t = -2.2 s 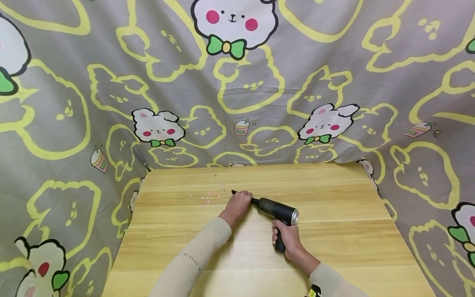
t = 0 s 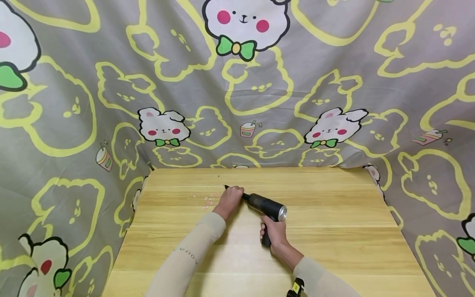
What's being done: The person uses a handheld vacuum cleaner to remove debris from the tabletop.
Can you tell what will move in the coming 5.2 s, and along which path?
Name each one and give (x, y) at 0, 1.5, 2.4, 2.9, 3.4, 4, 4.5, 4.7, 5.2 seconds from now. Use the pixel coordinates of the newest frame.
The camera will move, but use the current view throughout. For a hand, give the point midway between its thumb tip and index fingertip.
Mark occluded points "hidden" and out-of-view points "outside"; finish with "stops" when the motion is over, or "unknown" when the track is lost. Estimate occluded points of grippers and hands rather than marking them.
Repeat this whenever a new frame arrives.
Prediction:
black handheld vacuum cleaner: (265, 206) (266, 200) (262, 194) (258, 193) (252, 190) (245, 186) (244, 184) stops
left hand: (240, 194) (243, 187) (239, 183) (235, 182) (229, 180) (222, 178) (220, 179) (220, 178) (216, 178)
right hand: (263, 221) (264, 213) (261, 208) (256, 205) (251, 203) (244, 198) (243, 195) stops

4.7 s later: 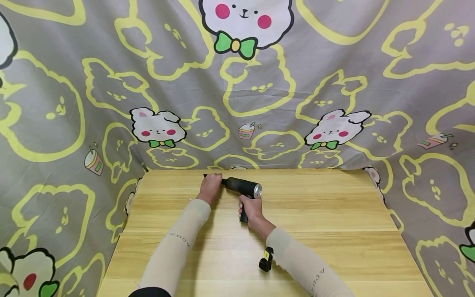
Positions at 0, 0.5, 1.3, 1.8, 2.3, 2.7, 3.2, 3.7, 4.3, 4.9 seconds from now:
black handheld vacuum cleaner: (241, 186) (239, 185) (239, 185) (242, 184) (247, 183) (251, 182) (256, 182) (261, 184) (264, 188) (266, 193)
left hand: (217, 181) (213, 181) (213, 185) (215, 187) (220, 186) (223, 186) (228, 186) (232, 187) (236, 190) (237, 193)
right hand: (241, 199) (238, 199) (240, 199) (245, 200) (251, 198) (255, 198) (260, 198) (264, 199) (268, 203) (270, 208)

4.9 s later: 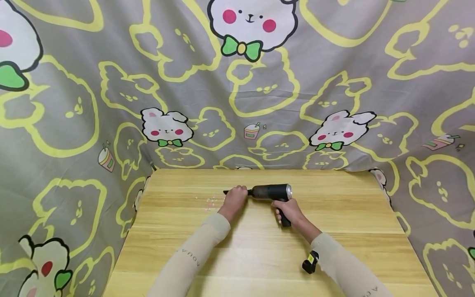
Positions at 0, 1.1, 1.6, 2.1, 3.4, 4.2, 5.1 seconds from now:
black handheld vacuum cleaner: (270, 192) (272, 203) (271, 208) (267, 212) (258, 240) (251, 234) (249, 239)
left hand: (242, 192) (242, 202) (240, 206) (236, 209) (230, 226) (224, 219) (224, 217)
right hand: (274, 208) (276, 220) (275, 225) (271, 231) (269, 248) (263, 240) (263, 235)

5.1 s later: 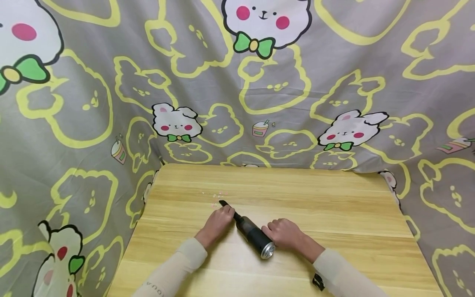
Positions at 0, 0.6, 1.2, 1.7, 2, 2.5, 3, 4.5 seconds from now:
black handheld vacuum cleaner: (254, 235) (258, 231) (259, 224) (261, 225) (258, 223) (256, 219) (254, 220) (247, 213)
left hand: (230, 212) (234, 208) (237, 203) (238, 204) (236, 202) (234, 200) (231, 202) (227, 196)
right hand: (268, 232) (271, 233) (271, 230) (272, 231) (270, 229) (267, 226) (264, 228) (258, 222)

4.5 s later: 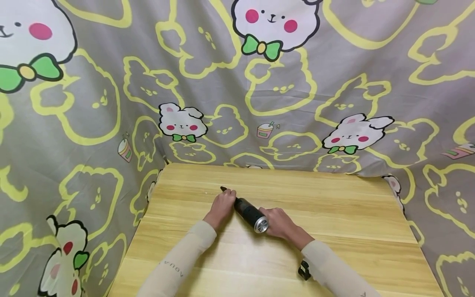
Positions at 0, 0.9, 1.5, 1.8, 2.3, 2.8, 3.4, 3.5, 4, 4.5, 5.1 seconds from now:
black handheld vacuum cleaner: (250, 214) (247, 215) (240, 215) (236, 215) (231, 217) (234, 205) (256, 194) (259, 194) (270, 197) (274, 204) (272, 207)
left hand: (230, 196) (225, 200) (217, 201) (215, 201) (211, 199) (213, 195) (230, 192) (233, 192) (241, 196) (244, 202) (242, 204)
right hand: (261, 224) (258, 225) (249, 224) (247, 224) (243, 224) (244, 216) (258, 210) (261, 210) (273, 211) (277, 216) (273, 223)

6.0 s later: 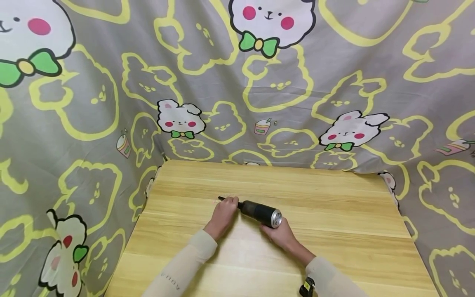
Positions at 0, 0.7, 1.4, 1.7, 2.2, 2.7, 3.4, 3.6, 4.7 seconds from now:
black handheld vacuum cleaner: (260, 213) (248, 234) (248, 231) (244, 227) (246, 225) (240, 226) (238, 227) (236, 228) (245, 216)
left hand: (233, 203) (226, 213) (223, 214) (222, 210) (224, 208) (215, 210) (212, 211) (211, 213) (221, 202)
right hand: (262, 225) (260, 242) (258, 242) (256, 235) (257, 234) (251, 233) (248, 233) (248, 234) (254, 226)

